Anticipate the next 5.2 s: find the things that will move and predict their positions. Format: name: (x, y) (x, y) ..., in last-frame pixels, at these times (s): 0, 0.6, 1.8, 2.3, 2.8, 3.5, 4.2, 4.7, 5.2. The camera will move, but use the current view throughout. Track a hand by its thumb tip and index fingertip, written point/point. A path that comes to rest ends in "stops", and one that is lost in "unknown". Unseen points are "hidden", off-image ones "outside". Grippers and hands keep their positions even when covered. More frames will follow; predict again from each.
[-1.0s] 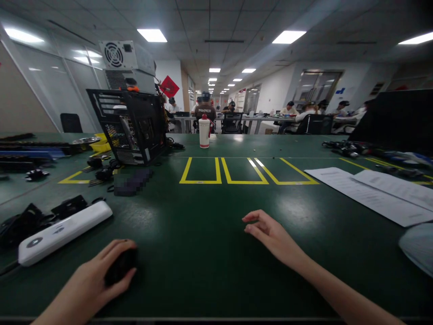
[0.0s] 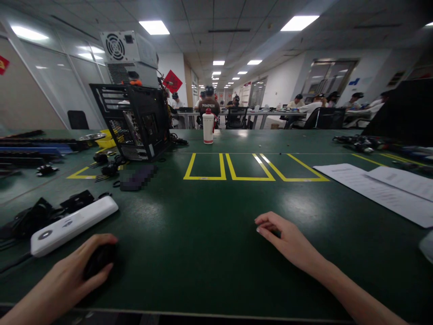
black computer mouse: (100, 260) (225, 188) (227, 193) stops
left hand: (120, 259)/(126, 239) (230, 196)/(230, 185) (233, 204)/(234, 182) (230, 203)/(233, 183) stops
right hand: (262, 229)/(257, 225) (230, 186)/(228, 185) (234, 195)/(232, 185) stops

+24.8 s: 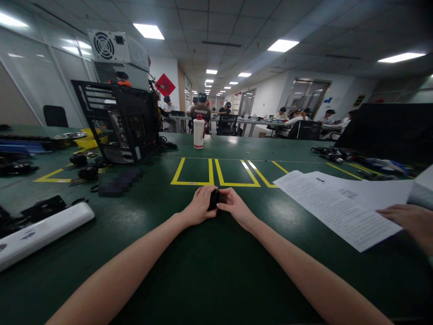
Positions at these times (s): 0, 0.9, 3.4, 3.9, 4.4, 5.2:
black computer mouse: (214, 200) (208, 195) hidden (186, 212) (215, 189) (216, 198)
left hand: (216, 210)/(219, 190) (214, 200)/(211, 187) unknown

